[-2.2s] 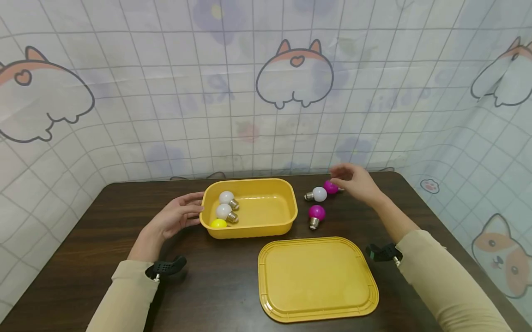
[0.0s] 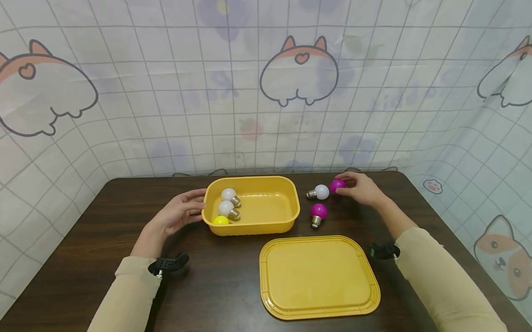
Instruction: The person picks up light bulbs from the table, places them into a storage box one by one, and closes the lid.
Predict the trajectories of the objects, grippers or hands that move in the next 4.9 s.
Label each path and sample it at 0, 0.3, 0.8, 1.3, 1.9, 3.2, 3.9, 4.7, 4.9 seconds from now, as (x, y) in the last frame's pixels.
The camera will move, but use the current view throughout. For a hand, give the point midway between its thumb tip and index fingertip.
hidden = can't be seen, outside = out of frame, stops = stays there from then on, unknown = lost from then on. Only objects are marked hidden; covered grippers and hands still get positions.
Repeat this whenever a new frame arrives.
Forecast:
magenta light bulb: (338, 186) (339, 184) (330, 177) (311, 175) (287, 175) (259, 191) (252, 196) stops
right hand: (333, 184) (333, 181) (324, 175) (305, 172) (282, 173) (256, 189) (248, 194) (263, 184) (274, 180)

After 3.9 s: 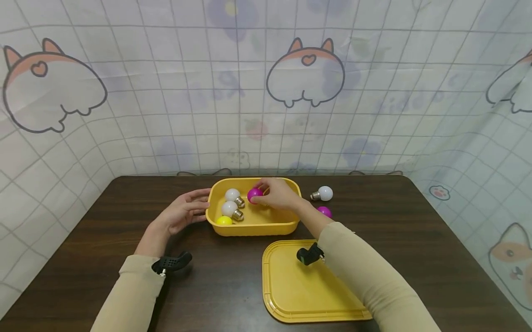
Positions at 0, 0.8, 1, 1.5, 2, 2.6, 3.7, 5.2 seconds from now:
white light bulb: (323, 194) (323, 194) (323, 194) (323, 194) (323, 194) (323, 194) (323, 193) (307, 176)
right hand: (252, 194) (267, 185) (278, 181) (305, 179) (321, 182) (322, 188) (320, 190) (303, 176)

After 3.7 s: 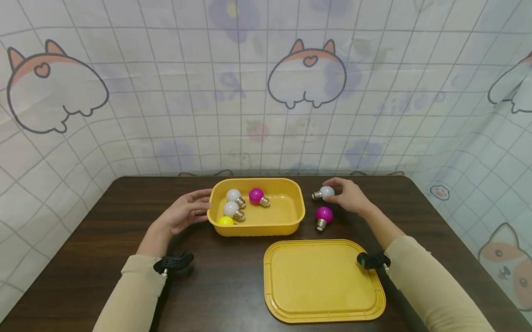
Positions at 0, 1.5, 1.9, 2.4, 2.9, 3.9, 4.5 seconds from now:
white light bulb: (325, 194) (308, 177) (295, 177) (282, 184) (270, 193) (256, 218) (256, 218)
right hand: (321, 190) (305, 177) (293, 176) (280, 183) (269, 192) (273, 186) (314, 192)

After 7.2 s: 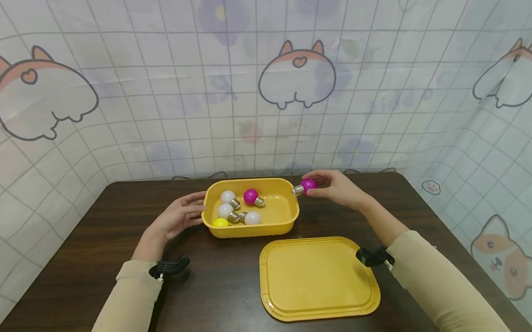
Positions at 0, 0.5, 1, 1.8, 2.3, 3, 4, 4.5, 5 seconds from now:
magenta light bulb: (307, 187) (293, 185) (280, 189) (267, 197) (268, 210) stops
left hand: (208, 198) (208, 198) (208, 198) (208, 198) (208, 198) (207, 198) (196, 200) (216, 234) (249, 256)
right hand: (302, 186) (289, 184) (275, 188) (263, 195) (263, 192) (283, 183) (342, 214) (361, 238) (362, 248)

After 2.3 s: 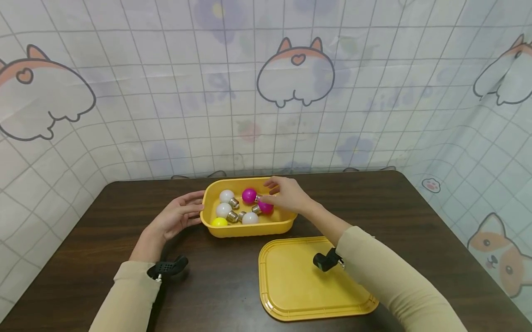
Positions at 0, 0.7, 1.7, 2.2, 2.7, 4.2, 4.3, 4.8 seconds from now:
yellow box lid: (318, 278) (318, 278) (318, 278) (318, 278) (318, 278) (315, 259) (314, 255) (308, 243)
left hand: (207, 197) (206, 198) (194, 199) (215, 234) (248, 255) (258, 251) (257, 248) (251, 234)
right hand: (262, 191) (282, 182) (341, 213) (360, 237) (361, 247) (357, 237) (357, 235) (352, 222)

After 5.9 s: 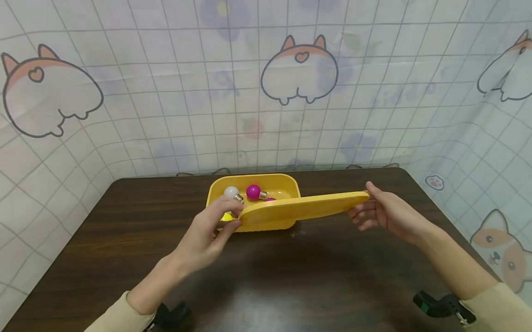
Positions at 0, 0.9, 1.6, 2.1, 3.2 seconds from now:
yellow box lid: (302, 207) (294, 209) (277, 189) (267, 189) (256, 193)
left hand: (244, 218) (238, 219) (226, 190) (220, 190) (216, 192)
right hand: (353, 195) (341, 196) (324, 186) (312, 185) (297, 190)

